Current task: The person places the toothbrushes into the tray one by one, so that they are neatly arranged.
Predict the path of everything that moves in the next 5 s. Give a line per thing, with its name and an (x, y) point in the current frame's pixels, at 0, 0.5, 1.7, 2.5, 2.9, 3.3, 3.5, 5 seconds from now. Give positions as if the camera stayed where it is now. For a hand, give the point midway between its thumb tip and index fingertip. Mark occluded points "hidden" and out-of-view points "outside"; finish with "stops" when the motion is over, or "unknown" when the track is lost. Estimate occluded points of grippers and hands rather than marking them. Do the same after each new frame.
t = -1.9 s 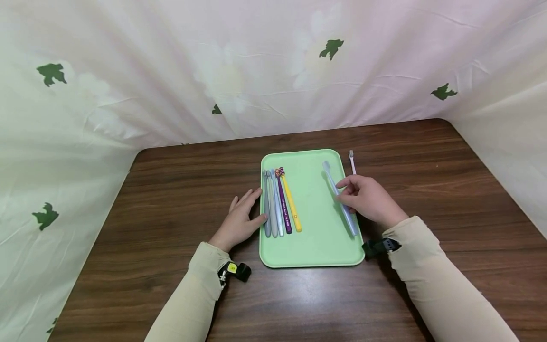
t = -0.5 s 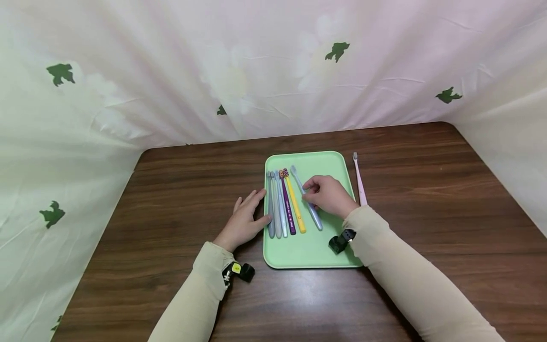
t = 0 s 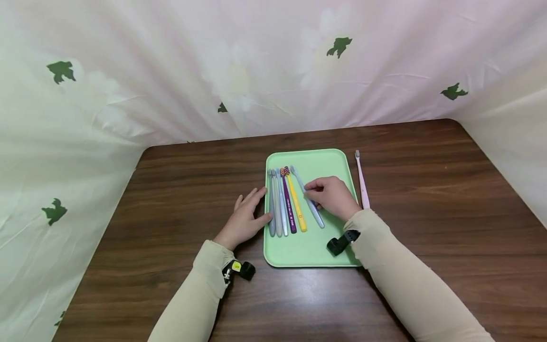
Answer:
right hand: (308, 192) (306, 195) (339, 185) (357, 177) (362, 179) stops

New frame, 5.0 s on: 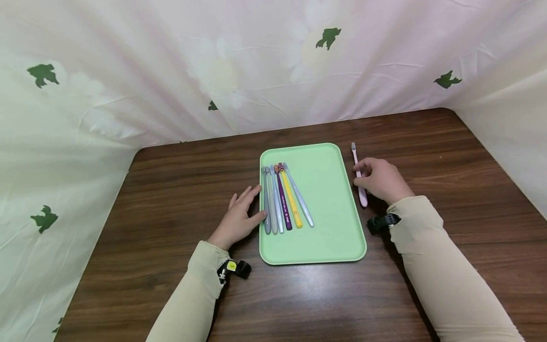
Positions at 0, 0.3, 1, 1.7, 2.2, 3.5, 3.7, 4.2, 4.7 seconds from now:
pink toothbrush: (359, 175) (356, 174) (344, 175) (329, 183) (317, 186) (305, 191) stops
right hand: (360, 175) (357, 174) (347, 176) (333, 185) (322, 189) (311, 194) stops

